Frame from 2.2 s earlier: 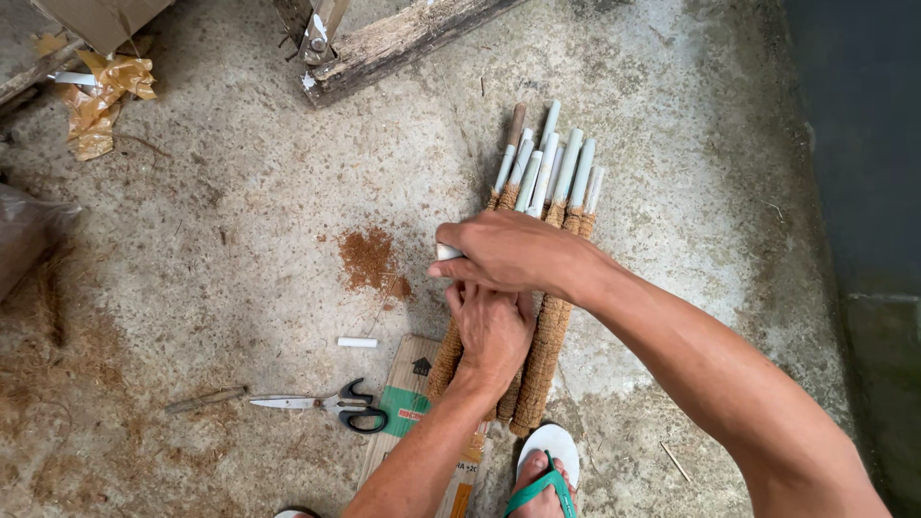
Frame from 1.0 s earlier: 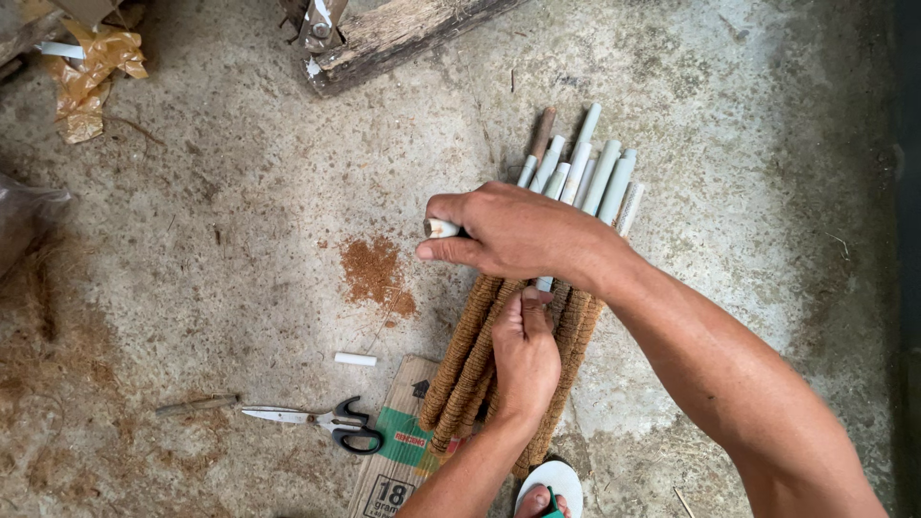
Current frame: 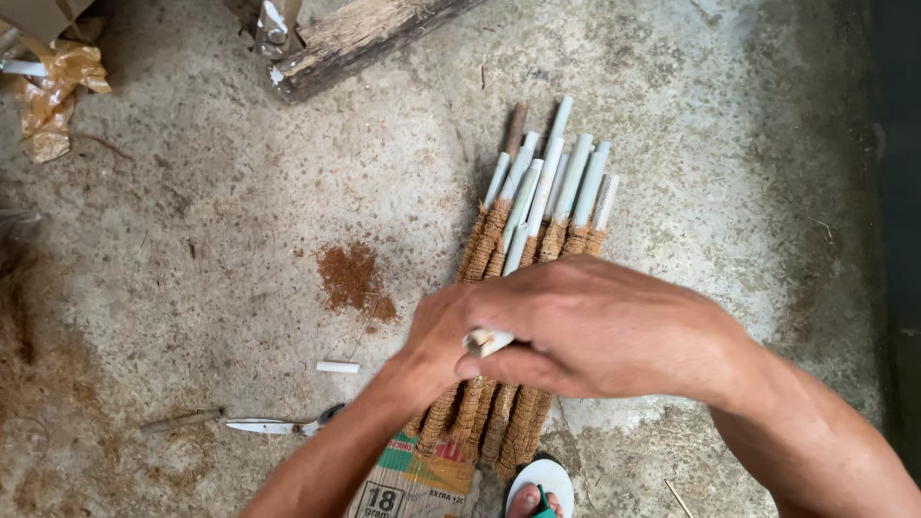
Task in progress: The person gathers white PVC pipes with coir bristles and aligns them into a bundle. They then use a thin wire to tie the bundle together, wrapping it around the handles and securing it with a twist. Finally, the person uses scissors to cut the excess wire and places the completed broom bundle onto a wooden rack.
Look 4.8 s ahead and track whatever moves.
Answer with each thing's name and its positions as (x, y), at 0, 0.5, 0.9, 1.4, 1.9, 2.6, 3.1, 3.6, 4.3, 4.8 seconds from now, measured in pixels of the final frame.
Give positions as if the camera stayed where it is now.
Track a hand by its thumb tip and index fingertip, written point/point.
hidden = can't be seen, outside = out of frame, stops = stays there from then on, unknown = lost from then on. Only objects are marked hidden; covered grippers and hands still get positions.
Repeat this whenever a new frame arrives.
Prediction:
bundle of coir-wrapped PVC pipes: (518, 288) (518, 288) (534, 283) (528, 276) (521, 256) (512, 275) stops
short white pipe spool of thin black wire: (489, 341) (421, 303) (383, 282) (395, 240) (398, 247) (399, 245) (402, 240) (407, 191) (401, 186) (398, 178)
left hand: (511, 323)/(505, 324) (533, 288)/(528, 288) (594, 310)/(597, 294) (639, 269)/(641, 260) (575, 231)/(572, 218) (500, 280)/(491, 267) (509, 292)/(501, 277) (512, 287)/(503, 275) (581, 322)/(490, 257) (568, 322)/(506, 258)
right hand: (474, 379)/(469, 357) (410, 406)/(410, 394) (387, 311)/(390, 283) (386, 262)/(398, 259) (388, 260)/(386, 239) (386, 261)/(395, 252) (389, 256)/(394, 239) (400, 207)/(409, 215) (390, 203)/(401, 211) (391, 199)/(396, 206)

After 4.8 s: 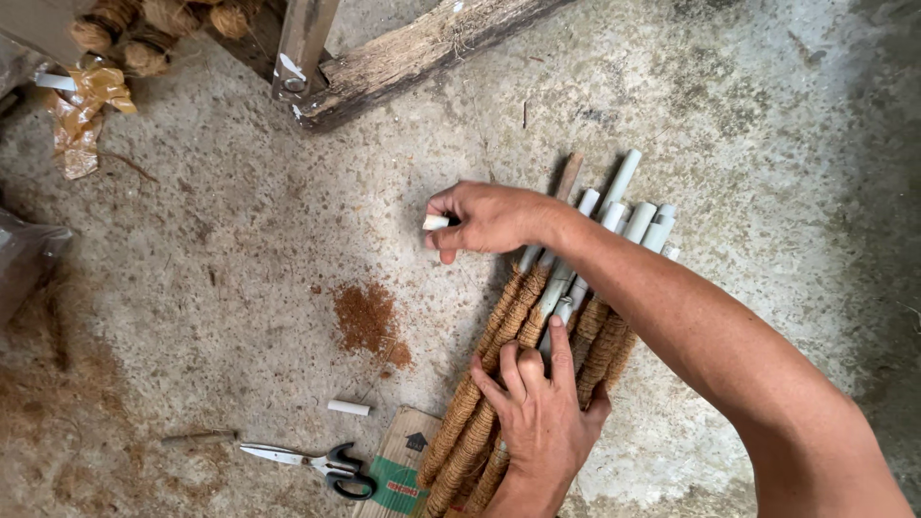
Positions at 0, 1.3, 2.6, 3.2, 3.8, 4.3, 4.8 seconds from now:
bundle of coir-wrapped PVC pipes: (547, 334) (551, 341) (517, 366) (501, 372) (548, 356) stops
short white pipe spool of thin black wire: (440, 222) (466, 219) (429, 267) (425, 238) (453, 216) (467, 209) (485, 183)
left hand: (605, 400)/(547, 324) (496, 375)/(482, 347) (552, 399)/(504, 382) (541, 363)/(514, 363) (626, 379)/(548, 345) (622, 387)/(559, 352) (618, 386)/(554, 344)
right hand: (429, 247)/(434, 249) (454, 244)/(459, 244) (405, 285)/(430, 276) (404, 265)/(423, 244) (440, 242)/(446, 233) (456, 232)/(457, 228) (467, 209)/(474, 207)

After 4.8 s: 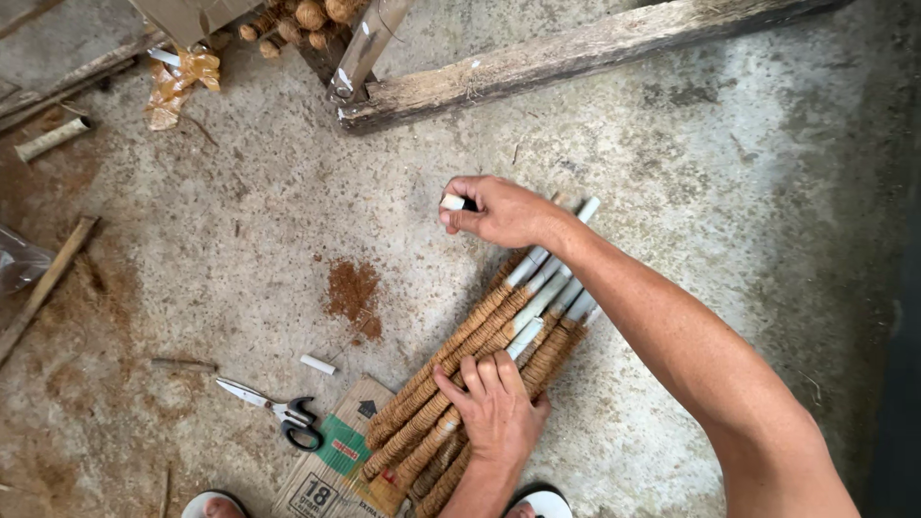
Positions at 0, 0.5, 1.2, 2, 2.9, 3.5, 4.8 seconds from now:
bundle of coir-wrapped PVC pipes: (489, 366) (489, 364) (497, 367) (497, 364) (503, 451) (448, 390) (471, 497)
short white pipe spool of thin black wire: (458, 203) (477, 193) (507, 187) (512, 184) (491, 233) (574, 385) (456, 258)
left hand: (546, 405)/(496, 354) (543, 405)/(500, 350) (546, 408)/(505, 359) (539, 407)/(501, 368) (456, 484)/(441, 488) (463, 473)/(407, 418) outside/(438, 514)
right hand: (439, 219)/(447, 221) (467, 212)/(464, 208) (497, 208)/(495, 188) (502, 207)/(505, 199) (487, 255)/(484, 261) (579, 372)/(570, 368) (435, 297)/(467, 276)

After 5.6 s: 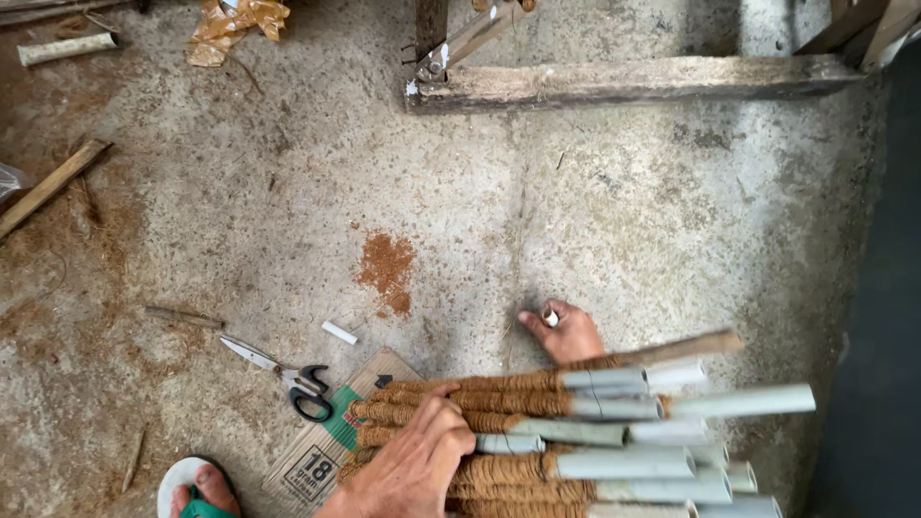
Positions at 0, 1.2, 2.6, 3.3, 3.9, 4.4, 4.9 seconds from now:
bundle of coir-wrapped PVC pipes: (525, 446) (535, 468) (519, 441) (490, 327) (517, 410) (520, 437) (486, 303)
short white pipe spool of thin black wire: (551, 318) (597, 249) (611, 270) (575, 456) (616, 375) (614, 272) (572, 465)
left hand: (487, 501)/(463, 453) (507, 500)/(505, 476) (505, 507)/(502, 447) (501, 396)/(474, 330) (507, 463)/(507, 422) (486, 504)/(490, 438) (484, 377)/(454, 314)
right hand: (525, 323)/(542, 337) (569, 289)/(600, 279) (585, 304)/(612, 301) (545, 448)/(561, 467) (586, 387)/(612, 382) (578, 290)/(609, 295) (536, 462)/(561, 471)

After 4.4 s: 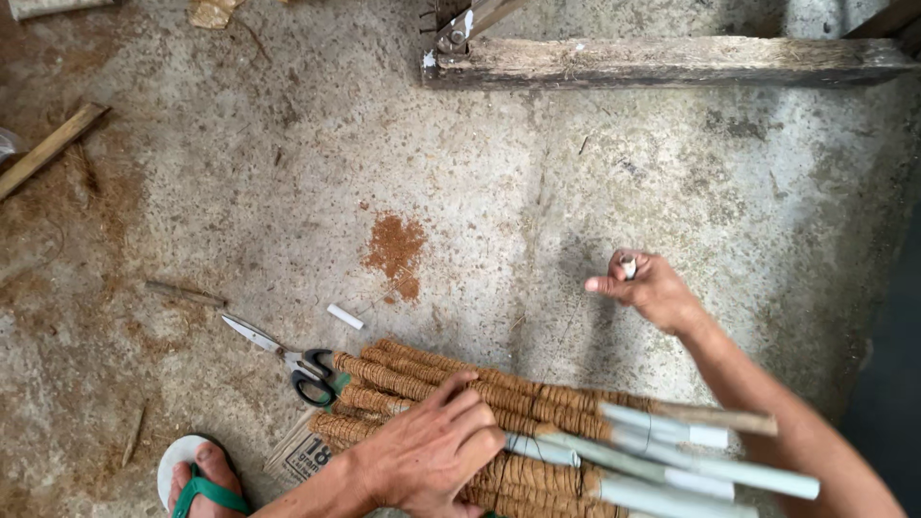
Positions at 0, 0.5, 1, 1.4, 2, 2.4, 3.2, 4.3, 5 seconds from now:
bundle of coir-wrapped PVC pipes: (521, 446) (490, 303) (501, 379) (499, 423) (498, 407) (483, 353) (477, 347) (492, 341) (498, 343)
short white pipe spool of thin black wire: (629, 269) (572, 466) (606, 394) (575, 251) (568, 313) (558, 351) (529, 461) (622, 360) (633, 199)
left hand: (483, 514)/(490, 446) (486, 382)/(456, 313) (503, 436)/(501, 391) (471, 483)/(484, 429) (435, 461)/(448, 397) (492, 412)/(472, 353) (498, 366)/(488, 326) (537, 356)/(537, 348) (513, 293)/(497, 288)
right hand: (588, 286)/(621, 293) (535, 461)/(560, 472) (599, 378)/(615, 391) (549, 281)/(581, 274) (543, 328)/(563, 333) (510, 387)/(510, 386) (506, 449)/(527, 461) (595, 371)/(601, 369) (604, 231)/(631, 225)

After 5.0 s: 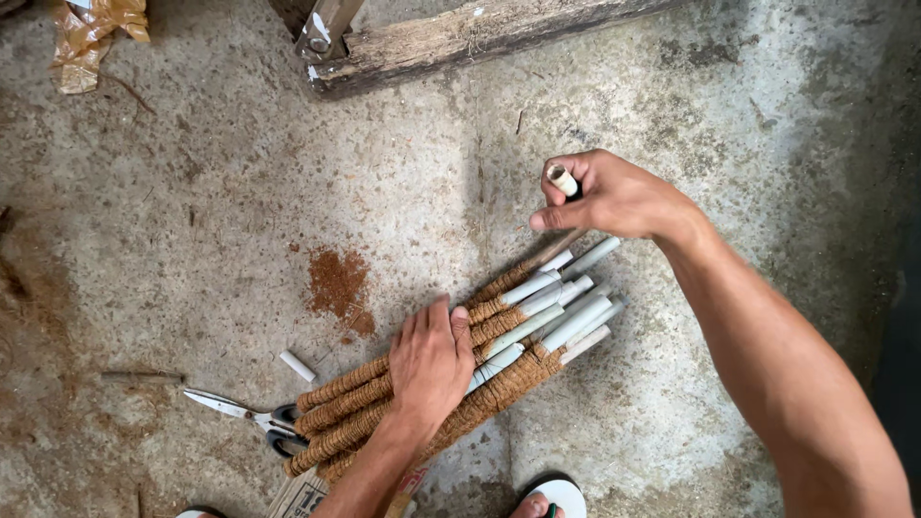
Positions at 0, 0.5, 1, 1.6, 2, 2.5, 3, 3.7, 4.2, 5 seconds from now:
bundle of coir-wrapped PVC pipes: (453, 366) (454, 365) (463, 395) (454, 394) (435, 399) stops
short white pipe spool of thin black wire: (566, 183) (579, 179) (598, 208) (533, 367) (496, 456) (473, 474) (495, 425) (459, 419) (467, 428) (463, 459)
left hand: (458, 310)/(447, 302) (446, 310)/(449, 309) (441, 330)/(459, 344) (410, 328)/(441, 341) (422, 327)/(418, 323) (449, 382)/(454, 389) (445, 415)/(462, 408) (458, 423)/(458, 387) (441, 418)/(444, 409) (443, 415)/(445, 431)
right hand: (539, 227)/(568, 215) (548, 209)/(579, 206) (564, 231)/(592, 232) (528, 411)/(532, 400) (485, 462)/(493, 453) (464, 487)/(475, 473) (495, 450)/(495, 413) (476, 418)/(459, 408) (465, 427)/(458, 421) (454, 480)/(458, 424)

